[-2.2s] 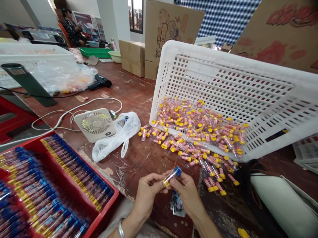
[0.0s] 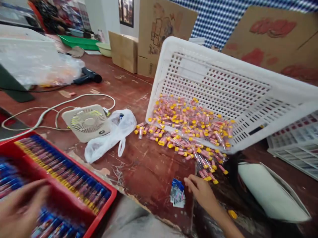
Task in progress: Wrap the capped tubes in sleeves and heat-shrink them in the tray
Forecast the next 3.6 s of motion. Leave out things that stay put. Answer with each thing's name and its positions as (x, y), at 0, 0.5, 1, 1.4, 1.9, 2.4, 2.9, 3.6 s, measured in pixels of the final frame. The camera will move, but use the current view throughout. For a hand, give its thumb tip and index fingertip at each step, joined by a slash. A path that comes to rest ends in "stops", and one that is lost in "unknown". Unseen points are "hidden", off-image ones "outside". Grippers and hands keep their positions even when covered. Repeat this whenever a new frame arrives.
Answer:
pink tube with yellow cap: hidden hidden hidden hidden (197, 172) (191, 182) (189, 182) (189, 173)
blue-topped clear sleeve: hidden (179, 187) (181, 187) (214, 195) (224, 184) (204, 173) (200, 173) (192, 169)
right hand: (185, 177)/(188, 188) (183, 185)/(186, 190) (185, 185)/(187, 189) (216, 191)/(213, 194) (230, 181)/(222, 179) (211, 169)/(206, 169) (203, 169)/(198, 169) (192, 171)/(185, 165)

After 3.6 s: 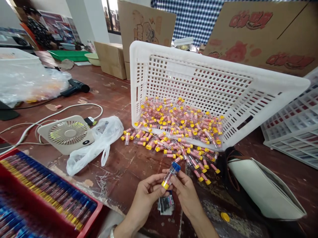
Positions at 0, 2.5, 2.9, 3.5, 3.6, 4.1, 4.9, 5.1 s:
blue-topped clear sleeve: hidden hidden hidden (172, 190) (177, 190) (191, 186) (168, 176) (164, 179)

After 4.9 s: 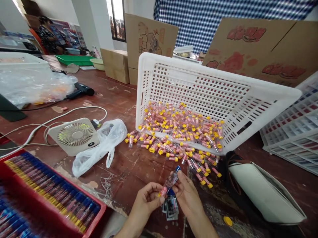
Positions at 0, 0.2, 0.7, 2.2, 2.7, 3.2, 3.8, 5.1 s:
pink tube with yellow cap: (164, 190) (163, 189) (159, 182) outside outside hidden hidden hidden
blue-topped clear sleeve: (172, 177) (169, 180) (162, 179) outside outside hidden hidden hidden
blue-topped clear sleeve: hidden hidden hidden hidden hidden hidden (174, 196) (183, 174)
left hand: (167, 197)/(165, 191) (165, 196)/(162, 190) (160, 195)/(158, 180) outside outside (60, 196)/(67, 186) (166, 219)/(172, 205) (168, 193)/(165, 185)
right hand: (178, 172)/(174, 174) (172, 174)/(169, 176) (160, 180)/(157, 175) unknown

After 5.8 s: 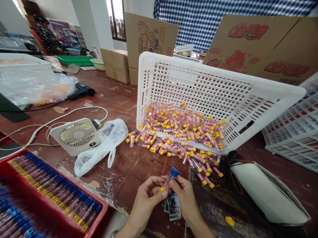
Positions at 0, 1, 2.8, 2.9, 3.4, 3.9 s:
pink tube with yellow cap: (166, 184) (158, 180) hidden hidden hidden hidden
blue-topped clear sleeve: (171, 177) (160, 177) hidden hidden hidden hidden
blue-topped clear sleeve: hidden hidden hidden hidden (176, 194) (192, 185)
left hand: (168, 192)/(165, 183) (158, 185)/(156, 184) (3, 200)/(2, 189) (93, 198)/(98, 189) (170, 212)/(175, 200) (175, 163)/(176, 164)
right hand: (170, 179)/(165, 175) (159, 181)/(156, 177) (170, 178)/(171, 181) (177, 185)/(181, 195) (177, 191)/(182, 201) (192, 182)/(190, 184)

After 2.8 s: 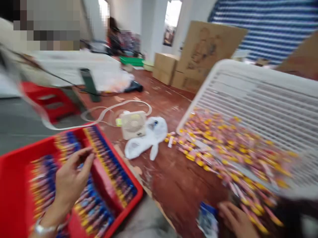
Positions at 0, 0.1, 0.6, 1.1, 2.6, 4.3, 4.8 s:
pink tube with yellow cap: hidden hidden hidden hidden (220, 205) (47, 154) (33, 163)
blue-topped clear sleeve: hidden hidden (219, 219) (249, 221) (222, 199) (52, 151) (36, 161)
left hand: (98, 156)/(97, 148) (151, 183)/(155, 177) (212, 236)/(219, 225) (221, 183)/(221, 184) (227, 216)/(214, 201) (49, 155)/(48, 154) (41, 162)/(36, 162)
right hand: (212, 197)/(212, 201) (222, 210)/(225, 223) (222, 217)/(227, 231) (251, 218)/(243, 217) (222, 202)/(212, 193) unknown

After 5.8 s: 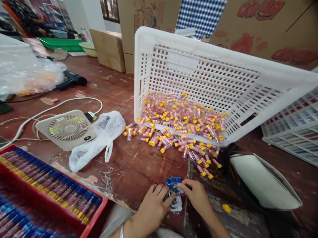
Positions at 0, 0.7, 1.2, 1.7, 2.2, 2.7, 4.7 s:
pink tube with yellow cap: hidden hidden (163, 175) (162, 178) (160, 175) (157, 174) hidden
blue-topped clear sleeve: (177, 184) (193, 179) (181, 167) (173, 167) (164, 169) (160, 170) hidden
left hand: (171, 206)/(175, 193) (162, 152)/(165, 150) (165, 179)/(164, 173) (165, 182)/(164, 176) (164, 183)/(159, 174) (157, 177)/(156, 174) outside
right hand: (177, 182)/(183, 193) (193, 174)/(189, 175) (183, 163)/(181, 162) (177, 165)/(174, 164) (163, 174)/(160, 169) (158, 174)/(155, 169) unknown

